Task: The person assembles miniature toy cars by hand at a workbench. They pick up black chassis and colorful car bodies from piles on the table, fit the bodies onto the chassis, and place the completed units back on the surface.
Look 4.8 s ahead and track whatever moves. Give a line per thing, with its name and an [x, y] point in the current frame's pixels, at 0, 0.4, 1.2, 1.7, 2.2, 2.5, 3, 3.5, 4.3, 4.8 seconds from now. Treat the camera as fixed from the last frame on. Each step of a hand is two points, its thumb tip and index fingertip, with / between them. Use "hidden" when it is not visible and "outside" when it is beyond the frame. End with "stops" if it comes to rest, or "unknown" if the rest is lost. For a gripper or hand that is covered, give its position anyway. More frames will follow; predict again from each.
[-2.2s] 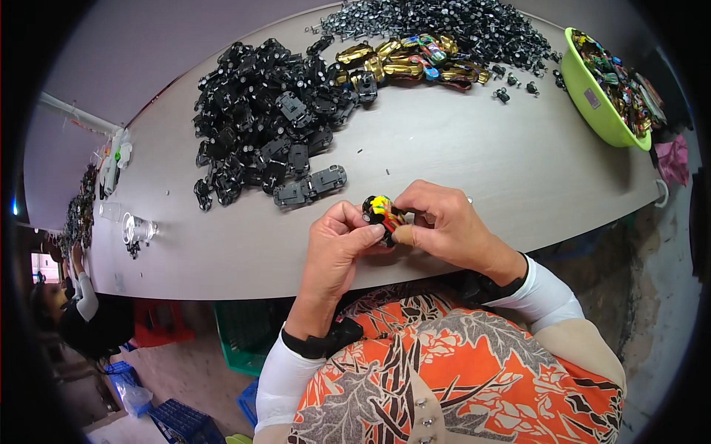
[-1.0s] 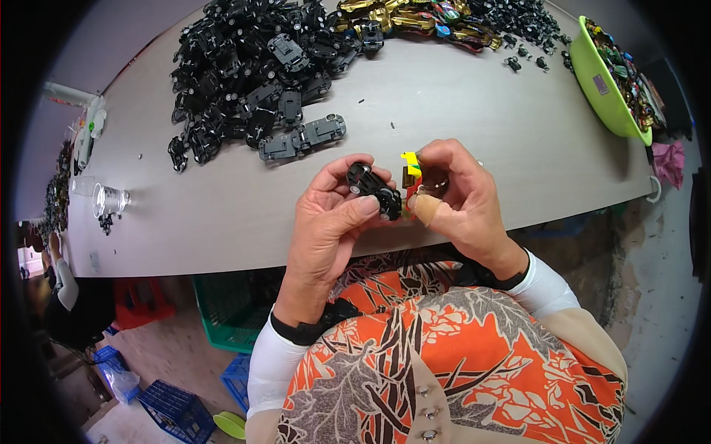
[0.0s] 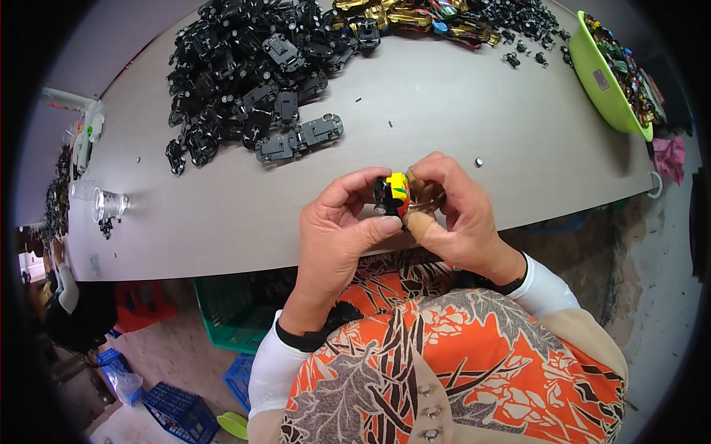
yellow and red car body: [400, 192] [397, 197] [400, 210] [391, 222] [383, 198] [368, 192] [390, 225] [371, 244] hidden hidden
black car chassis: [384, 198] [391, 204] [386, 224] [393, 232] [387, 211] [372, 213] [386, 235] [381, 243] hidden hidden
black car chassis: [321, 131] [321, 131] [321, 131] [321, 131] [321, 131] [321, 131] [321, 131] [321, 131] [321, 131] [337, 132]
small metal-tipped hand tool: [425, 201] [422, 209] [422, 219] [418, 226] [423, 211] [423, 213] [412, 234] hidden hidden hidden
left hand: [399, 222]/[385, 171] [400, 224]/[394, 173] [409, 246]/[403, 211] [409, 244]/[402, 223] [386, 213]/[380, 187] [385, 203]/[388, 186] [402, 242]/[403, 225] [387, 253]/[383, 237] [299, 236]/[294, 214] [333, 148]/[338, 114]
right hand: [414, 212]/[411, 184] [412, 220]/[398, 188] [429, 218]/[425, 215] [418, 225]/[411, 221] [427, 213]/[417, 206] [427, 218]/[422, 213] [418, 234]/[412, 229] [403, 242]/[390, 233] [476, 44]/[474, 42] [477, 101]/[482, 95]

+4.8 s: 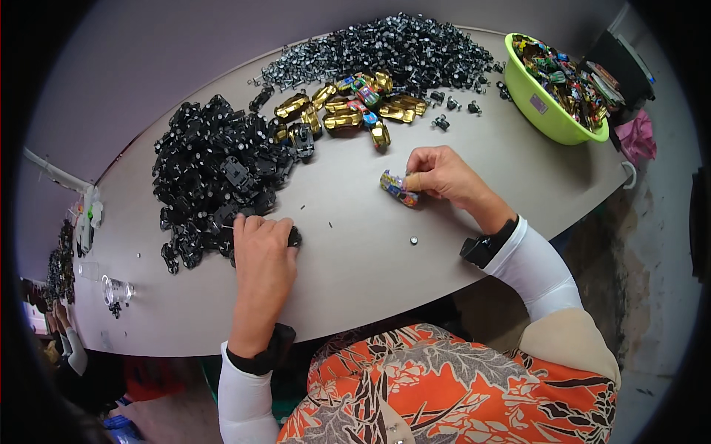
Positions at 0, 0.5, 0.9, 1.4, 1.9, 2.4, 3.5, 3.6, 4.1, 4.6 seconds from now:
purple multicolored car body: [400, 189] [406, 182] [396, 205] [390, 201] [326, 282] [334, 275] [338, 292] [339, 291] [347, 295] [352, 302]
black car chassis: [291, 236] [321, 276] [313, 292] [304, 289] [316, 276] [312, 290] [330, 295] [331, 294] [341, 299] [347, 306]
left hand: [291, 250]/[288, 222] [319, 271]/[321, 249] [297, 286]/[313, 264] [287, 274]/[297, 261] [334, 287]/[320, 252] [311, 297]/[312, 265] [344, 307]/[332, 268] [343, 304]/[335, 268] [344, 308]/[340, 269] [349, 316]/[344, 278]
right hand: [408, 180]/[412, 173] [408, 185]/[412, 169] [407, 207]/[395, 203] [407, 206]/[392, 194] [346, 296]/[331, 272] [342, 289]/[334, 263] [352, 304]/[336, 288] [351, 304]/[338, 287] [356, 307]/[347, 294] [361, 314]/[356, 298]

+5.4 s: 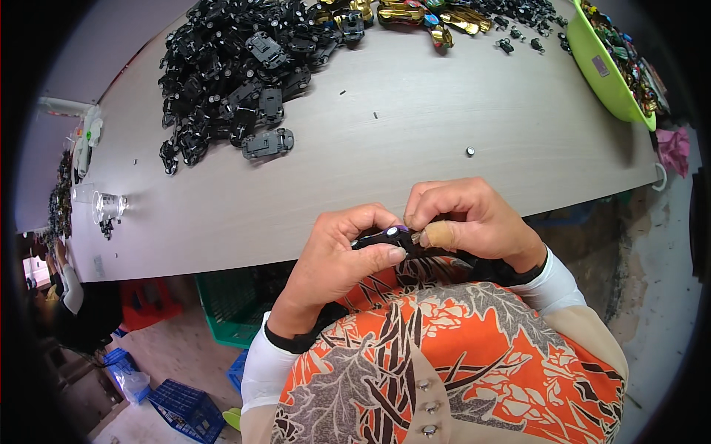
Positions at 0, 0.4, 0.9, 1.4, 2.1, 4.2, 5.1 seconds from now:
purple multicolored car body: [398, 228] [372, 223] [373, 213] [374, 205] [365, 246] hidden hidden
black car chassis: [383, 239] [379, 229] [374, 223] [376, 216] [370, 250] hidden hidden
green and gold car body: [441, 37] [441, 37] [441, 37] [441, 37] [441, 37] [380, 172] [383, 184]
black car chassis: [268, 143] [268, 143] [268, 143] [268, 143] [268, 143] [348, 185] [363, 195]
small metal-tipped hand tool: [418, 236] [403, 225] [406, 220] [416, 206] hidden [408, 167] [410, 191]
left hand: [402, 252]/[402, 242] [395, 236]/[394, 230] [387, 224]/[378, 200] [381, 219]/[384, 204] [381, 257]/[378, 241] [352, 197]/[345, 154] [371, 215]/[357, 171]
right hand: [421, 242]/[417, 231] [407, 226]/[411, 221] [411, 222]/[399, 205] [425, 209]/[425, 205] [390, 247]/[389, 243] [387, 188]/[390, 150] [395, 208]/[394, 177]

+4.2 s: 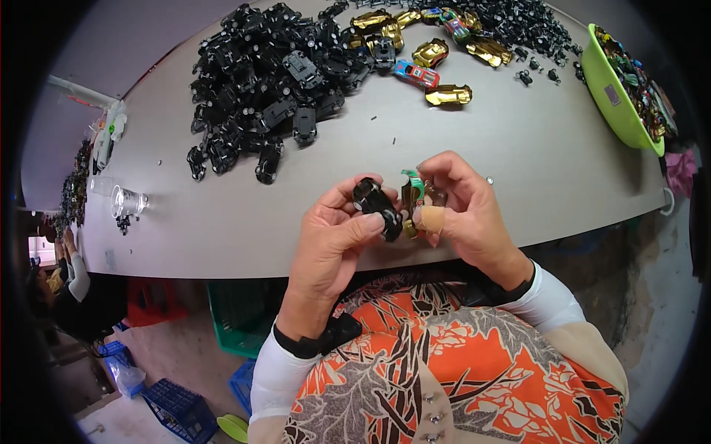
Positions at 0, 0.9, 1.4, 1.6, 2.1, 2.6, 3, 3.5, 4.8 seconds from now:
green and gold car body: [412, 198] [413, 208] [405, 222] [406, 221] [418, 229] [420, 241] [426, 249] [436, 254] [415, 217]
black car chassis: [378, 208] [392, 218] [396, 224] [397, 224] [410, 231] [412, 237] [417, 250] [422, 262] [386, 217]
small metal-tipped hand tool: [434, 194] [435, 217] [425, 235] [426, 235] [435, 237] hidden hidden hidden [426, 211]
left hand: [381, 219]/[375, 178] [398, 237]/[386, 195] [405, 244]/[399, 204] [406, 243]/[404, 203] [404, 243]/[409, 213] [404, 252]/[409, 230] [410, 260]/[415, 243] [420, 254]/[428, 237] [385, 222]/[385, 195]
right hand: [414, 213]/[418, 177] [420, 232]/[421, 202] [417, 243]/[406, 214] [414, 243]/[408, 216] [418, 243]/[416, 221] [422, 250]/[425, 236] [424, 262]/[437, 247] [434, 255]/[448, 235] [431, 216]/[423, 214]

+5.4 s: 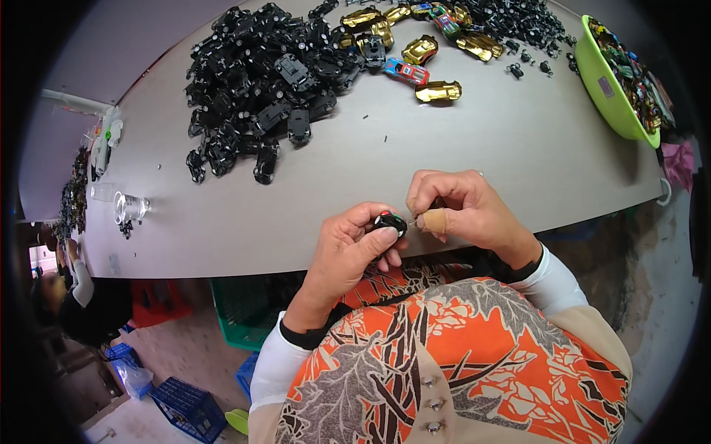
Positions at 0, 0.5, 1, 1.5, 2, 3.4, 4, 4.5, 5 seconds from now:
green and gold car body: [386, 215] [386, 238] hidden hidden hidden hidden hidden hidden hidden
black car chassis: [389, 226] [389, 245] [270, 314] hidden hidden hidden hidden hidden hidden
dark car body with gold interior: [439, 92] [439, 92] [432, 97] [436, 133] [436, 114] [420, 184] [421, 188] [414, 190] [402, 206]
black car chassis: [299, 125] [299, 125] [299, 125] [296, 125] [350, 151] [376, 193] [380, 198] [379, 202] [393, 215]
small metal-tipped hand tool: [417, 221] [416, 231] hidden hidden hidden [443, 183] [441, 189] [435, 190] [426, 214]
left hand: [393, 229]/[401, 219] [397, 253]/[402, 247] [278, 320]/[273, 301] [304, 141]/[289, 130] [355, 175]/[347, 143] [381, 207]/[369, 165] [387, 213]/[374, 169] [381, 211]/[374, 170] [399, 226]/[397, 183]
right hand: [423, 221]/[422, 221] [408, 243]/[407, 241] [450, 99]/[438, 87] [446, 131]/[445, 120] [445, 124]/[445, 107] [422, 200]/[429, 169] [419, 204]/[429, 175] [418, 206]/[422, 181] [414, 227]/[404, 196]

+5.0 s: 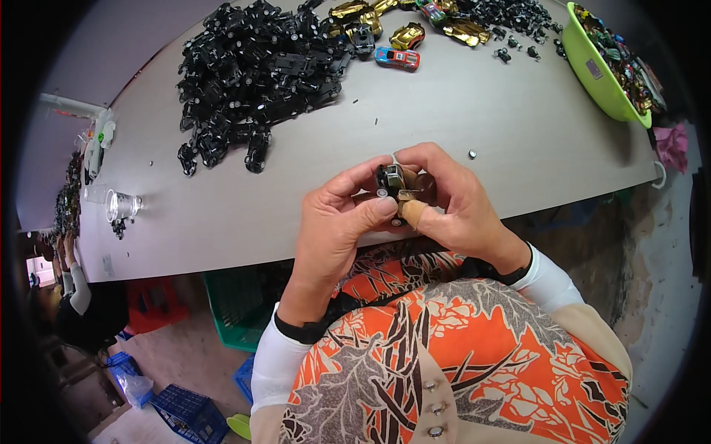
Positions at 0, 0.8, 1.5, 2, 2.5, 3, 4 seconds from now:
dark car body with gold interior: [394, 181] [402, 195] [404, 200] [395, 203] [388, 187] [401, 215] hidden
black car chassis: [386, 191] [391, 201] [399, 213] [398, 212] [386, 205] [392, 227] hidden
small metal-tipped hand tool: [419, 189] [424, 200] [428, 209] [420, 203] [424, 186] [417, 222] hidden
left hand: [392, 203]/[389, 160] [404, 223]/[401, 177] [413, 217]/[415, 213] [405, 217]/[401, 199] [388, 197]/[391, 184] [403, 235]/[406, 223] [253, 195]/[243, 180]
right hand: [407, 203]/[396, 171] [416, 203]/[414, 190] [433, 208]/[429, 208] [419, 207]/[414, 200] [428, 187]/[428, 186] [418, 221]/[412, 215] [412, 66]/[410, 59]

